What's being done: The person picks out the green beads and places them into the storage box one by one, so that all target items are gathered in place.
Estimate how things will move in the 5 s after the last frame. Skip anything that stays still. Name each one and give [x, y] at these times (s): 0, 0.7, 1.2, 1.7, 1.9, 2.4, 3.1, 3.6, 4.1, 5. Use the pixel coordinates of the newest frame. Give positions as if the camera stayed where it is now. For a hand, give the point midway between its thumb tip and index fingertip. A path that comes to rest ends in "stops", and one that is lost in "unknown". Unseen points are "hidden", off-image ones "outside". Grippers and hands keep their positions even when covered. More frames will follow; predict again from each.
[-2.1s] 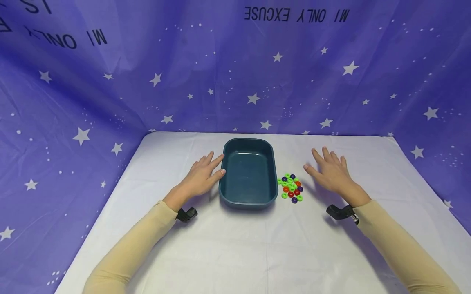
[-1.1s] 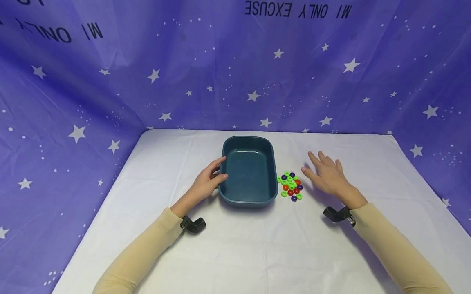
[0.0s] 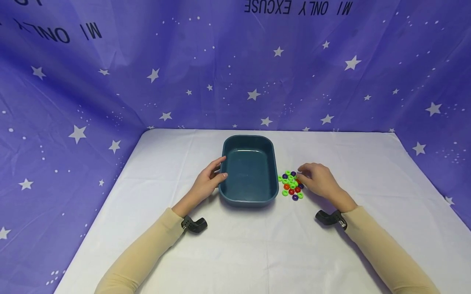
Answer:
green ring bead: hidden [297, 178] [298, 175] [294, 166] [287, 163] [255, 166] [232, 183] [233, 191] stops
right hand: [298, 174] [297, 178] [297, 176] [292, 167] [285, 164] [252, 168] [230, 186] [230, 193] [231, 195] [232, 184]

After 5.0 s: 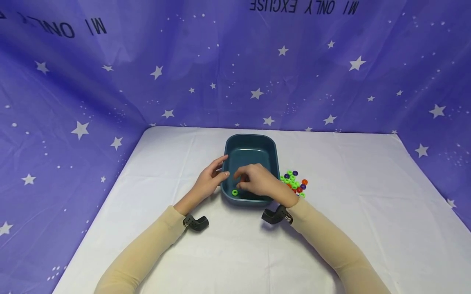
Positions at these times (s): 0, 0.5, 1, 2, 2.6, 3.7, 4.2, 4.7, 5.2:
green ring bead: hidden hidden hidden [296, 183] [296, 183] [297, 180] [298, 176] [290, 162] [257, 164]
right hand: [234, 183] [259, 169] [291, 167] [299, 180] [298, 182] [297, 182] [298, 177] [290, 162] [255, 165]

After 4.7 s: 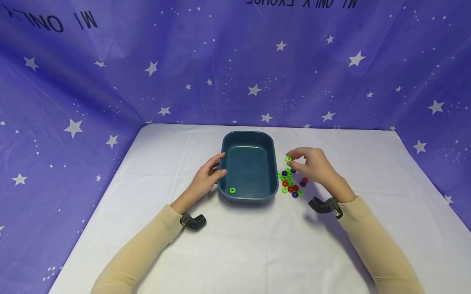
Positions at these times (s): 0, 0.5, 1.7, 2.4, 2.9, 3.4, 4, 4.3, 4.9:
green ring bead: [288, 159] [255, 162] [235, 177] [237, 181] [237, 181] [236, 183] stops
right hand: [288, 160] [252, 163] [234, 178] [235, 182] [235, 183] [235, 183] [235, 184] [235, 180] [264, 158]

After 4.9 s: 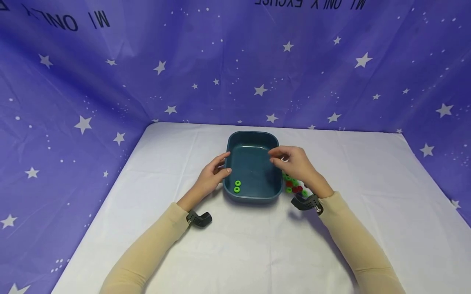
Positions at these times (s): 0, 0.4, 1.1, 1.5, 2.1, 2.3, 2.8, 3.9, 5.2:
green ring bead: hidden hidden [293, 170] [293, 170] [293, 169] [292, 169] [292, 170] [295, 166] [244, 172]
right hand: [269, 157] [295, 161] [295, 169] [293, 169] [293, 170] [293, 170] [293, 171] [294, 167] [241, 173]

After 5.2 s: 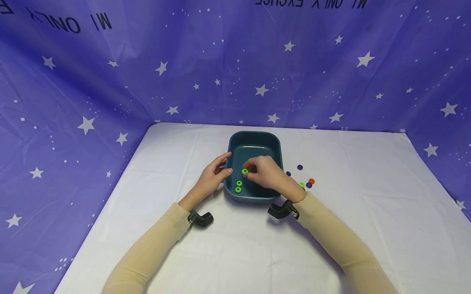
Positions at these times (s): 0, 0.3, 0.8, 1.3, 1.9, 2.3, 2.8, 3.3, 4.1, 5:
green ring bead: [245, 171] [244, 176] [243, 184] [242, 186] stops
right hand: [242, 173] [242, 177] [242, 186] [241, 185] [239, 187] [239, 185] [263, 163] [291, 168] [288, 177] [295, 180]

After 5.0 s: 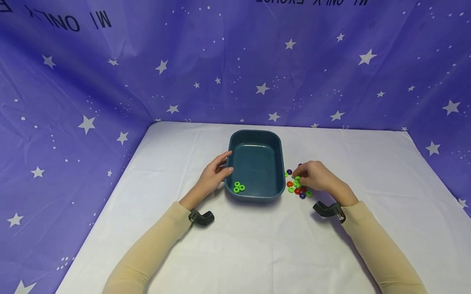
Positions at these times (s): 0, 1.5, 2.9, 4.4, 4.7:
green ring bead: [297, 179] [298, 171] [279, 156] [243, 176] [242, 177]
right hand: [296, 179] [294, 173] [277, 157] [240, 179] [241, 181]

